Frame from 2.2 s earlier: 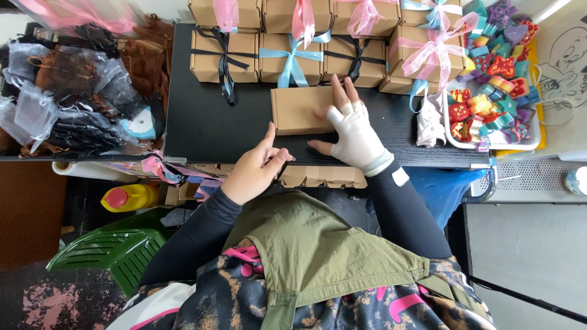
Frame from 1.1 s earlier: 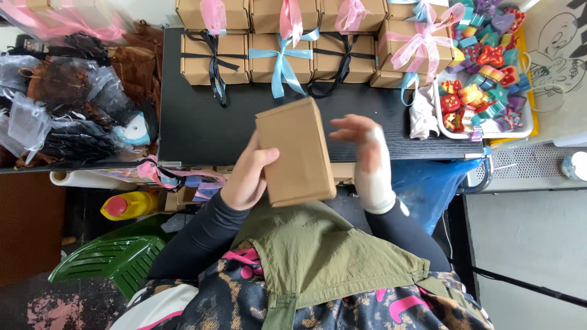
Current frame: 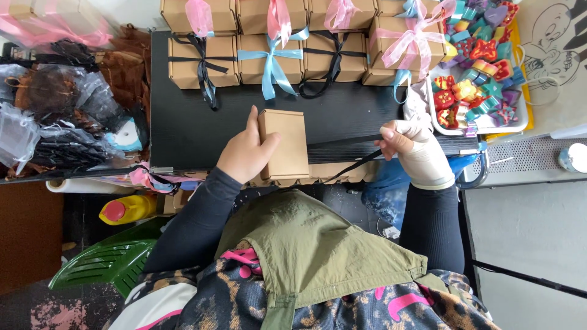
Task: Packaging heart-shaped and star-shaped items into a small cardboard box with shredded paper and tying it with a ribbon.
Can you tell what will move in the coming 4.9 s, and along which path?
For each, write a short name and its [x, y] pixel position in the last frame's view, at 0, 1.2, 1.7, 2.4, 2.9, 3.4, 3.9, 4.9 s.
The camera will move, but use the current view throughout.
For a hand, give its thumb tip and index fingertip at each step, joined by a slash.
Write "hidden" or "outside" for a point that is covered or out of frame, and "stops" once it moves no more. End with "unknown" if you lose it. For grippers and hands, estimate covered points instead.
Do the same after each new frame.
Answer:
small brown cardboard box: [284, 144] [289, 148] [288, 145] [290, 145] stops
black ribbon: [367, 148] [355, 142] [379, 146] [399, 136] [354, 163] [300, 156] [302, 157] [305, 152]
left hand: [277, 136]/[247, 108] [321, 189]/[332, 106] [313, 182]/[335, 120] [314, 181]/[332, 134] [330, 167]/[330, 124] [318, 139]/[318, 102] [317, 139]/[312, 96] [310, 132]/[309, 93]
right hand: [385, 130]/[385, 147] [360, 109]/[339, 109] [395, 109]/[374, 111] [417, 120]/[414, 93] [384, 175]/[374, 140] [325, 118]/[329, 120] [318, 131]/[320, 135] [395, 122]/[408, 132]

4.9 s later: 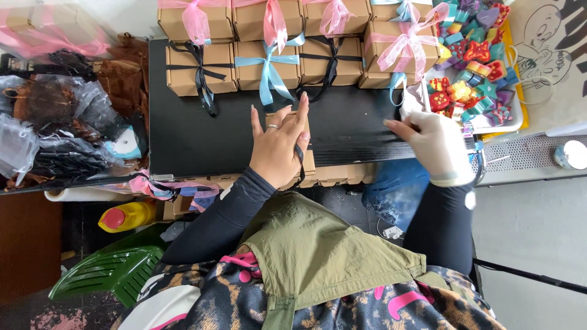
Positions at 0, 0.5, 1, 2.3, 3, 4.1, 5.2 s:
small brown cardboard box: [290, 147] [294, 147] [310, 142] [314, 158] [327, 162] [338, 151] [300, 155]
black ribbon: [301, 154] [304, 156] [308, 154] [314, 166] [329, 170] [333, 155] [306, 167]
left hand: [306, 135]/[303, 96] [310, 134]/[299, 95] [302, 138]/[304, 106] [288, 157]/[292, 133] [254, 186]/[278, 185] [283, 184]/[283, 194] [287, 160]/[279, 137]
right hand: [389, 122]/[402, 131] [323, 126]/[323, 103] [326, 133]/[335, 120] [337, 171]/[337, 187] [362, 166]/[374, 187] [373, 153]/[359, 166] [333, 167]/[323, 170]

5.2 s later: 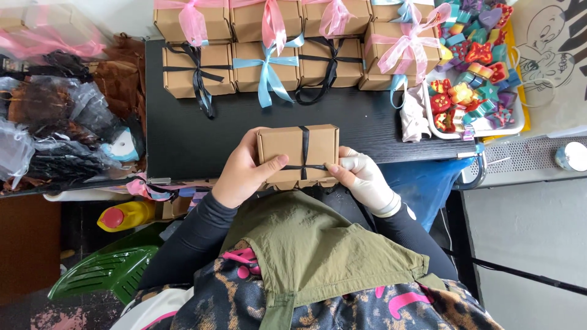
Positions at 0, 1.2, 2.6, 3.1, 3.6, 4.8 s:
small brown cardboard box: [299, 154] [297, 142] [296, 144] [301, 143] stops
black ribbon: [305, 166] [301, 147] [299, 143] [301, 143] [300, 145] [307, 135]
left hand: [286, 158]/[278, 136] [284, 137]/[256, 107] [215, 91]/[217, 84] [302, 152]/[292, 141] [300, 152]/[293, 146] [307, 140]/[303, 143]
right hand: [332, 166]/[322, 169] [328, 128]/[323, 144] [327, 128]/[320, 151] [333, 132]/[323, 151] [329, 112]/[325, 128] [311, 154]/[317, 142]

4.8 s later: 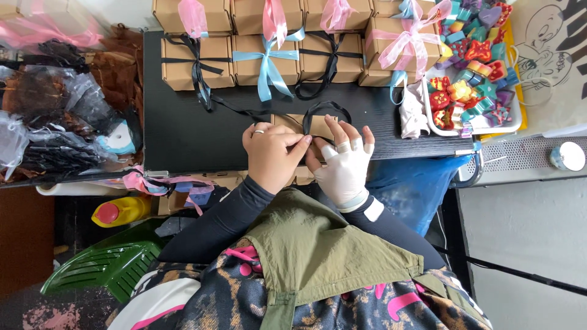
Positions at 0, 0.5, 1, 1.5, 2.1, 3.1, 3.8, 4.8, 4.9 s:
left hand: [308, 139]/[303, 142] [306, 138]/[302, 140] [307, 136]/[300, 138] [310, 151]/[299, 117] [292, 137]/[289, 85] [276, 139]/[262, 147] [273, 139]/[258, 149] [305, 190]/[297, 180] [304, 195]/[294, 184]
right hand: [311, 153]/[317, 141] [316, 147]/[320, 145] [463, 170]/[409, 178] [329, 160]/[335, 131] [309, 151]/[323, 131] [323, 128]/[322, 120] [331, 147]/[308, 135] [322, 144]/[302, 129] [322, 144]/[303, 130]

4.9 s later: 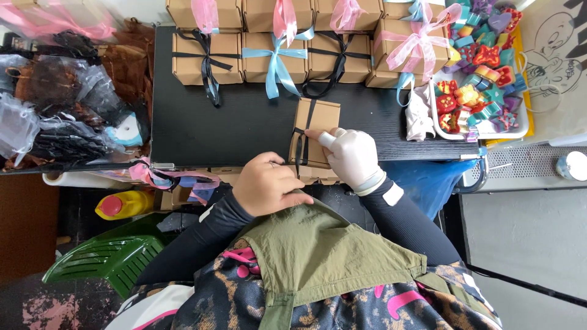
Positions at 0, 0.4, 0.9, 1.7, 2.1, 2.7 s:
left hand: [308, 195]/[299, 183] [303, 150]/[284, 152] [295, 138]/[290, 148] [294, 156]/[310, 142] [298, 143]/[309, 123] [304, 134]/[300, 133]

